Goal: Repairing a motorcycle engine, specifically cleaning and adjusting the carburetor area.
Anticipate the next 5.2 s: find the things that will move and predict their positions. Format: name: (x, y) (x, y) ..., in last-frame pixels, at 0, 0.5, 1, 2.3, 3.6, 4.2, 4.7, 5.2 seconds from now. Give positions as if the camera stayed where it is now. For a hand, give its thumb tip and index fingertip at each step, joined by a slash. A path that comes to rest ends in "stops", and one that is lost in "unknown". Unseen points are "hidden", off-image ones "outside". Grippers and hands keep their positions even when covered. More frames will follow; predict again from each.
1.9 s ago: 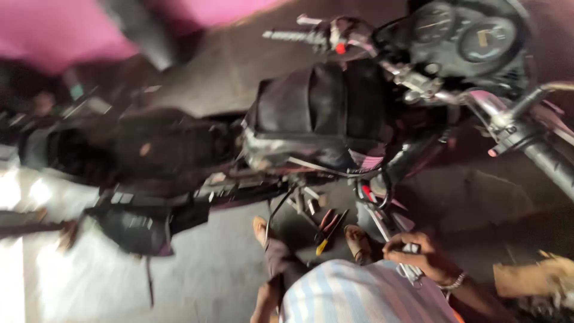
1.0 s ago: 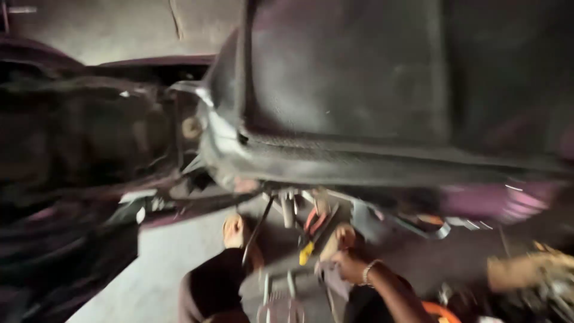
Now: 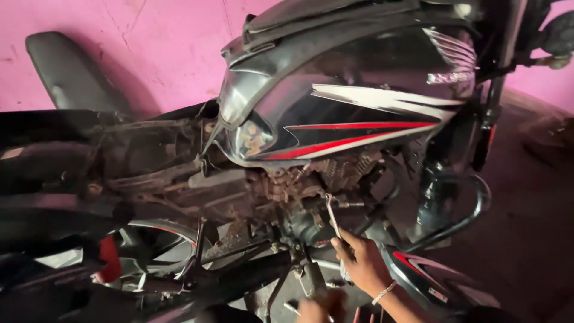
silver ring spanner: (335, 224) (342, 217) (337, 194) (341, 205) (334, 201) (335, 199) (346, 193) (359, 188)
white rag: (345, 269) hidden hidden (355, 250) (351, 248) (353, 252) (373, 239) (360, 219)
right hand: (334, 242)/(335, 232) (346, 228)/(344, 219) (339, 211)/(342, 203) (349, 218)/(343, 222) (347, 219)/(346, 224) (352, 219)/(345, 219) (366, 202)/(367, 197) (367, 188)/(366, 187)

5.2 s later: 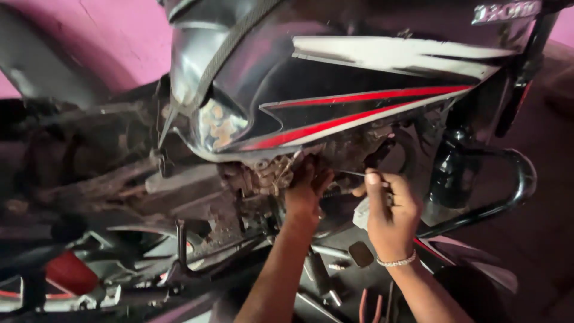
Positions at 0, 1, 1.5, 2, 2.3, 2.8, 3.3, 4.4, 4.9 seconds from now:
silver ring spanner: (359, 175) (344, 195) (352, 176) (336, 193) (353, 171) (333, 190) (368, 183) (375, 189) (375, 188)
white rag: (362, 214) (361, 218) (360, 219) (358, 209) (356, 203) (372, 215) (384, 226) (392, 233) (390, 232)
left hand: (308, 168)/(309, 158) (305, 154)/(309, 152) (304, 155)/(303, 149) (305, 153)/(309, 152) (303, 156)/(304, 151) (304, 156)/(309, 153) (310, 161)/(301, 153) (314, 159)/(304, 155) (318, 159)/(312, 153)
right hand: (370, 176)/(368, 174) (354, 216)/(358, 209) (365, 186)/(364, 183) (348, 215)/(345, 210) (366, 185)/(365, 179) (343, 218)/(337, 207) (388, 189)/(383, 188) (398, 195)/(391, 195) (398, 195)/(391, 193)

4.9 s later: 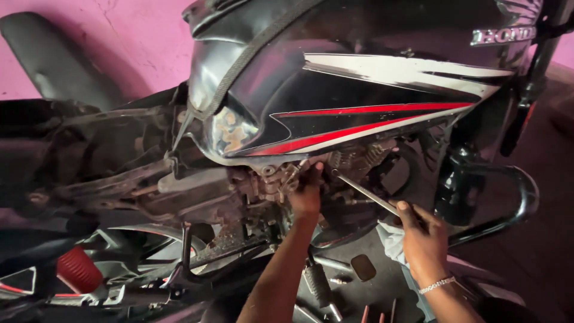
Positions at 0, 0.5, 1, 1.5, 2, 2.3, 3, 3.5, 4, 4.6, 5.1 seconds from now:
silver ring spanner: (377, 198) (377, 201) (375, 204) (376, 205) (374, 203) (376, 201) (348, 170) (351, 173) (353, 172) (360, 169) (353, 178)
white rag: (392, 242) (392, 244) (392, 245) (393, 245) (392, 242) (391, 241) (344, 203) (342, 205) (344, 197) (356, 195) (359, 195)
left hand: (321, 168)/(316, 162) (319, 168)/(314, 167) (320, 168)/(314, 166) (320, 167)/(316, 167) (321, 168)/(312, 164) (320, 167)/(314, 164) (312, 156)/(310, 154) (319, 151)/(317, 143) (320, 151)/(319, 143) (317, 165)/(321, 163) (330, 167)/(336, 173)
right hand: (400, 205)/(393, 203) (400, 206)/(393, 205) (399, 207)/(392, 206) (398, 207)/(391, 206) (397, 207)/(390, 204) (398, 205)/(391, 203) (359, 182)/(355, 168) (354, 187)/(355, 166) (356, 180)/(358, 171) (371, 185)/(365, 176) (373, 182)/(366, 179)

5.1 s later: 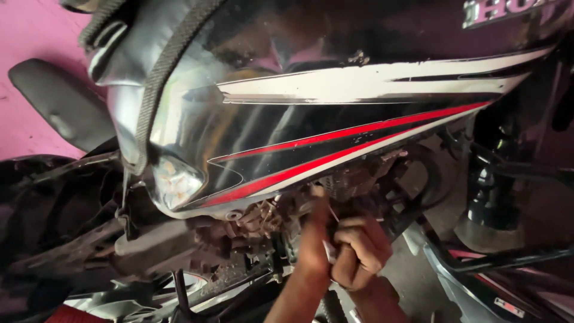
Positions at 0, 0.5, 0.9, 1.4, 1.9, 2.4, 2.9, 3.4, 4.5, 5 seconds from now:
silver ring spanner: (334, 215) (326, 205) (325, 209) (324, 232) (338, 221) (350, 205) (419, 192) (347, 189) (421, 199) (434, 193)
white rag: (330, 253) (309, 229) (291, 200) (343, 244) (348, 258) (345, 258) (414, 253) (351, 242) (419, 247) (428, 240)
left hand: (313, 195)/(321, 200) (331, 205)/(337, 188) (308, 210)/(317, 200) (306, 187)/(301, 187) (308, 186)/(303, 185) (312, 192)/(310, 182) (303, 175)/(294, 168) (298, 182)/(304, 170) (295, 169)/(302, 171) (291, 169)/(289, 160)
right hand: (348, 233)/(339, 229) (334, 209)/(332, 204) (320, 185)/(318, 187) (309, 225)/(325, 222) (351, 236)/(344, 218) (343, 221)/(340, 211) (408, 201)/(394, 202) (331, 195)/(338, 194) (403, 199)/(401, 177) (412, 194)/(412, 170)

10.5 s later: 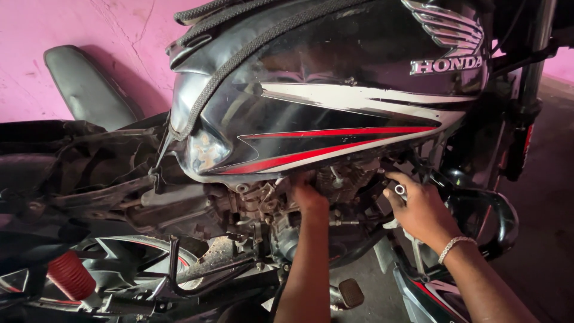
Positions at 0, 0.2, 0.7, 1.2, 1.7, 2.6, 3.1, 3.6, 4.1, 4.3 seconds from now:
left hand: (303, 172)/(300, 167) (306, 171)/(301, 168) (303, 170)/(299, 166) (301, 168)/(295, 163) (304, 172)/(301, 170) (302, 179)/(312, 181) (311, 177)/(305, 170) (302, 173)/(301, 167) (305, 179)/(303, 175) (311, 189)/(305, 181)

